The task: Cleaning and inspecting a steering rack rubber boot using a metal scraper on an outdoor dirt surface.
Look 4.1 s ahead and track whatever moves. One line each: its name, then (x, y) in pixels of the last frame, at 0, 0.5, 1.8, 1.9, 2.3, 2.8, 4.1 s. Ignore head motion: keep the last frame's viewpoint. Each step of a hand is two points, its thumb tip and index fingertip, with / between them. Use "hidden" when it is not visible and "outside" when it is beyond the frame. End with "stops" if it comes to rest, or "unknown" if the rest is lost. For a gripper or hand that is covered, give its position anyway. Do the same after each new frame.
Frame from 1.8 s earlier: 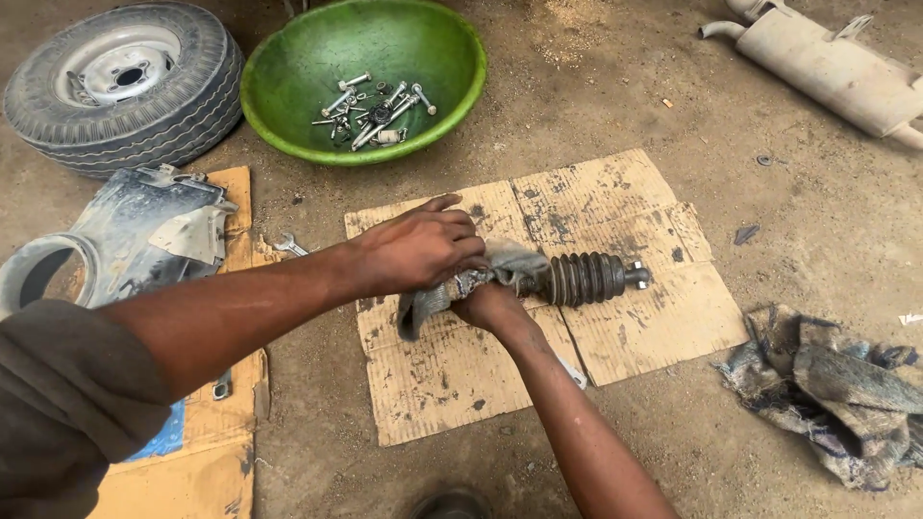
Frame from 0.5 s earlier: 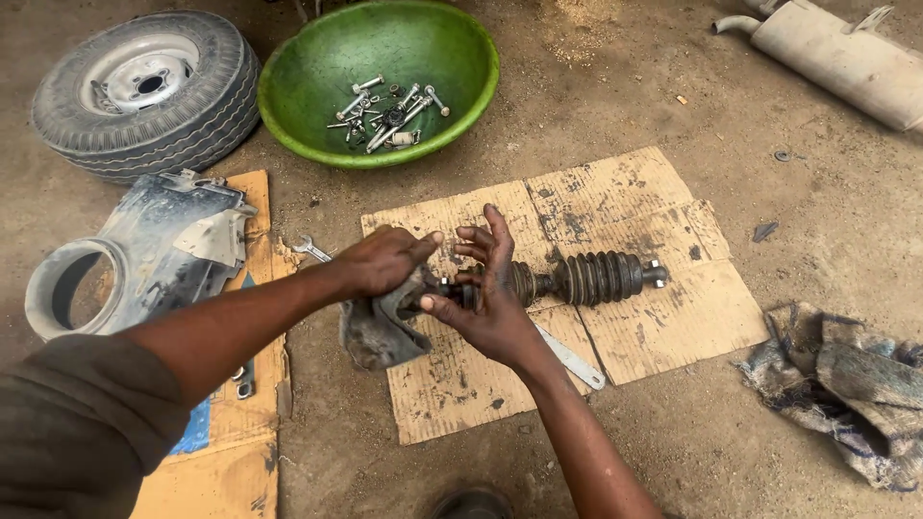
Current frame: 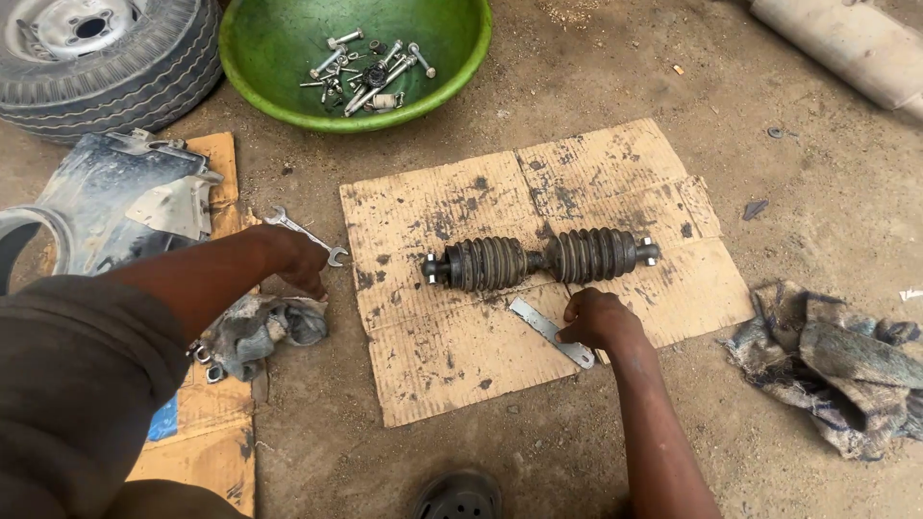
small grey cloth rag: (268, 327) (256, 335) (386, 231) (382, 222) (384, 279) (348, 257) (238, 348)
flat metal scraper blade: (551, 332) (476, 340) (411, 270) (411, 269) (410, 268) (396, 273) (519, 275)
left hand: (319, 300)/(305, 278) (296, 327)/(280, 314) (410, 206)/(377, 209) (394, 220)/(338, 223) (359, 222)/(331, 221) (315, 184)/(311, 196) (480, 295)/(462, 229)
right hand: (563, 342)/(574, 324) (496, 338)/(505, 339) (413, 288)/(419, 260) (397, 318)/(401, 302) (437, 283)/(416, 266) (412, 294)/(401, 278) (506, 281)/(498, 266)

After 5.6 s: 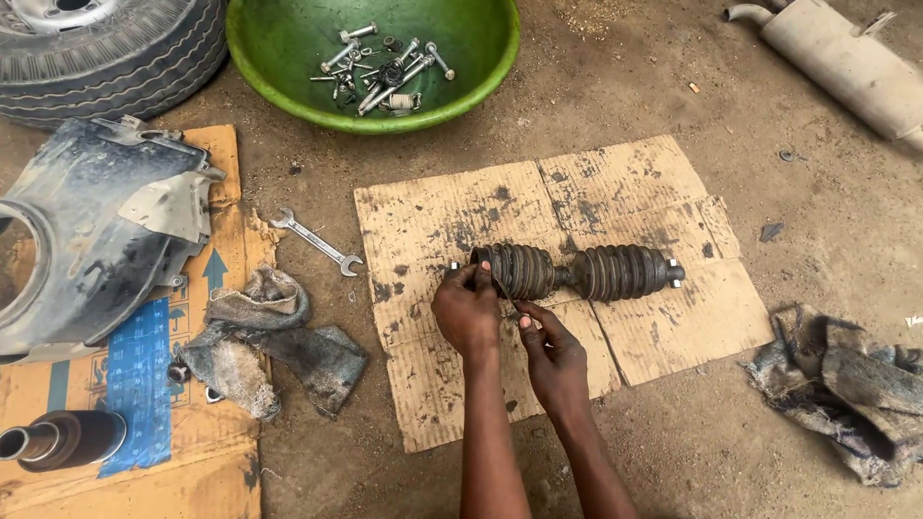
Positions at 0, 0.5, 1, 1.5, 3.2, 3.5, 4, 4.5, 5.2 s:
flat metal scraper blade: (511, 298) (507, 296) (550, 315) (562, 330) (732, 438) (556, 323) (560, 353) (553, 296) (531, 294)
left hand: (480, 270)/(475, 270) (484, 278)/(479, 280) (415, 271)/(438, 266) (308, 362)/(314, 377) (377, 235)/(364, 217) (435, 244)/(418, 235) (511, 321)/(502, 246) (522, 323)/(491, 244) (522, 315)/(484, 246)
right hand: (521, 325)/(518, 308) (513, 320)/(516, 299) (544, 328)/(560, 323) (587, 314)/(606, 307) outside (550, 337)/(576, 319) (561, 346)/(577, 332) (543, 281)/(540, 279) (531, 309)/(536, 274)

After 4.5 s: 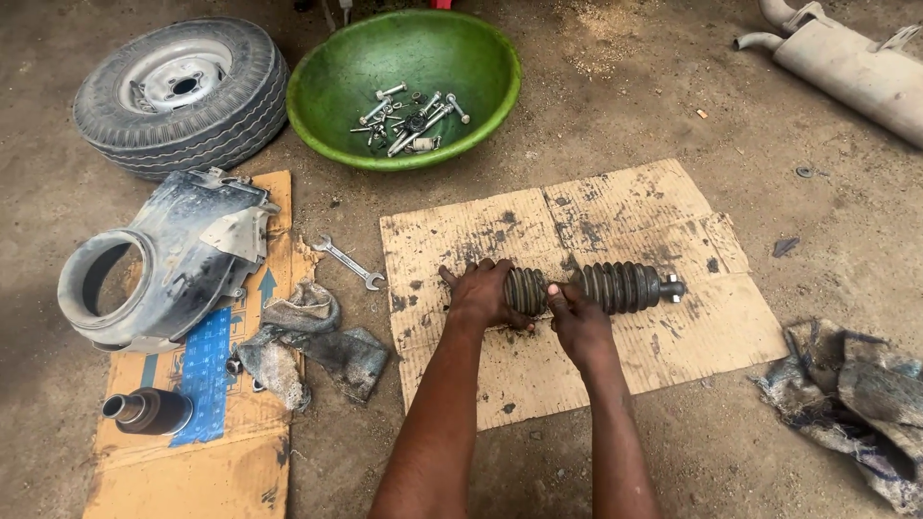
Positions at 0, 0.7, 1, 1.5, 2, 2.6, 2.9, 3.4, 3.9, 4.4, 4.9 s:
flat metal scraper blade: (557, 306) (538, 304) (533, 297) (520, 296) (521, 291) (538, 287) (536, 280) (537, 280) (525, 278) (533, 299) (527, 307)
left hand: (532, 332)/(507, 260) (533, 325)/(502, 262) (495, 304)/(505, 258) (482, 300)/(505, 266) (488, 298)/(505, 263) (531, 322)/(502, 270) (533, 321)/(501, 273) (521, 317)/(502, 276) (518, 314)/(501, 277) (521, 326)/(514, 261) (516, 323)/(508, 263)
right hand: (549, 292)/(550, 292) (539, 319)/(546, 286) (530, 312)/(543, 278) (538, 314)/(535, 276) (537, 311)/(532, 274) (539, 299)/(535, 271) (541, 296)/(532, 267) (540, 291)/(540, 262) (533, 293)/(530, 263) (534, 322)/(535, 287) (532, 333)/(534, 297)

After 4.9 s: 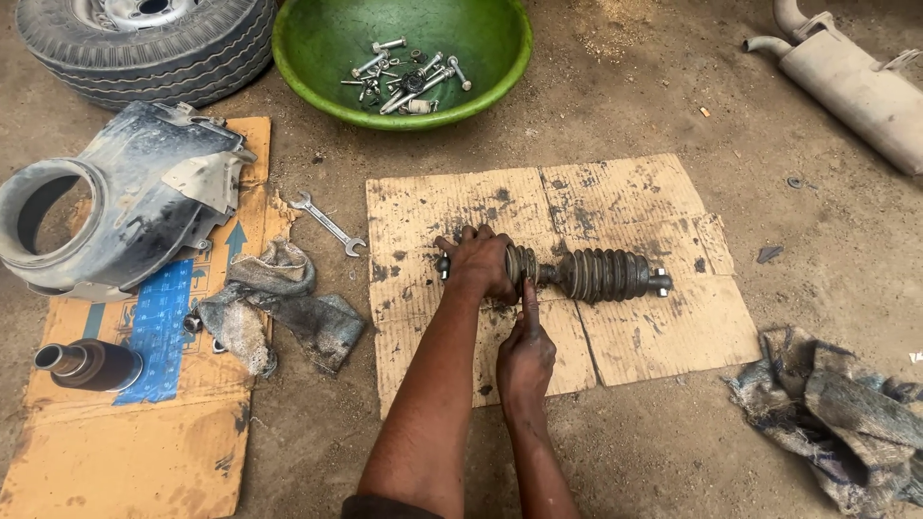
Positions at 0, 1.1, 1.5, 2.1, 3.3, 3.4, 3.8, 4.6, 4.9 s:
flat metal scraper blade: (525, 290) (537, 290) (545, 284) (538, 221) (540, 213) (539, 213) (560, 204) stops
shaft with two ribbed rubber boots: (549, 272) (556, 272) (555, 272) (558, 270) (567, 270) stops
left hand: (510, 305)/(506, 244) (521, 303)/(504, 256) (524, 307)/(502, 247) (539, 302)/(507, 243) (537, 305)/(525, 238) (539, 305)/(523, 239) (533, 303)/(522, 237) (533, 248)/(529, 243) (535, 249)/(530, 250)
right hand: (527, 317)/(532, 281) (551, 309)/(545, 278) (551, 299)/(548, 270) (535, 229)/(546, 232) (547, 248)/(558, 229) stops

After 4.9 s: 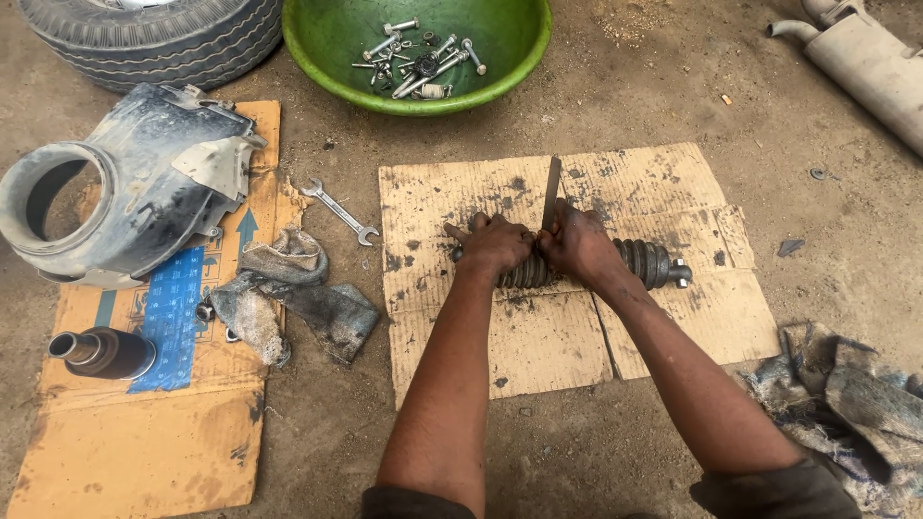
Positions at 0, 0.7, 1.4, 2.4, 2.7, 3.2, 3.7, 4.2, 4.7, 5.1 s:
left hand: (531, 244)/(526, 244) (525, 257)/(525, 235) (528, 258)/(530, 241) (526, 260)/(528, 244) (529, 254)/(531, 232) (534, 256)/(531, 234) (521, 260)/(527, 234) (525, 263)/(528, 232) (526, 260)/(525, 229) (532, 255)/(526, 229)

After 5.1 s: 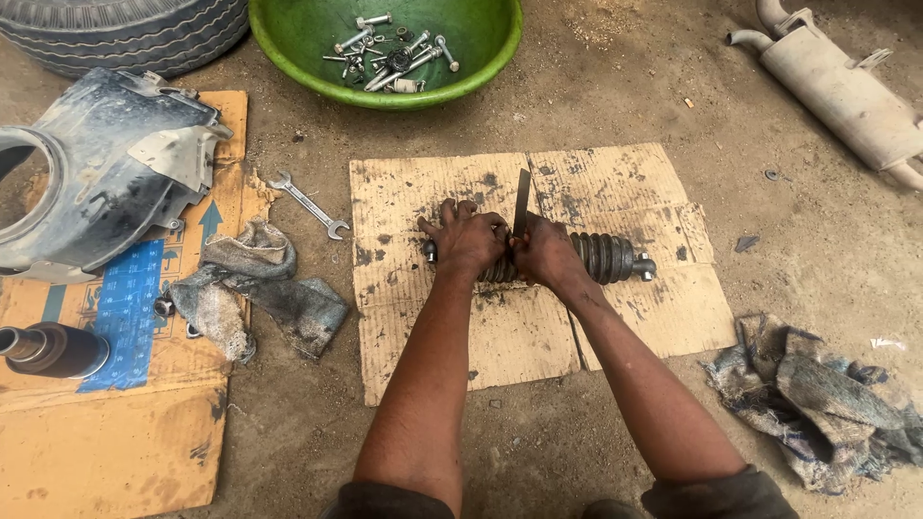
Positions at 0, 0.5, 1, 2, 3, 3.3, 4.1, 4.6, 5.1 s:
flat metal scraper blade: (521, 206) (533, 197) (531, 203) (505, 198) (496, 200) (499, 195) (501, 194) (504, 198) (516, 193)
left hand: (505, 252)/(500, 226) (510, 233)/(497, 217) (494, 227)/(488, 203) (493, 247)/(481, 228) (491, 248)/(484, 230) (492, 248)/(483, 240) (491, 249)/(486, 234) (491, 248)/(480, 235) (495, 233)/(447, 203)
right hand: (519, 245)/(520, 236) (518, 232)/(520, 234) (519, 237)/(518, 238) (509, 234)/(513, 237) (507, 241)/(515, 249) (505, 234)/(510, 238) stops

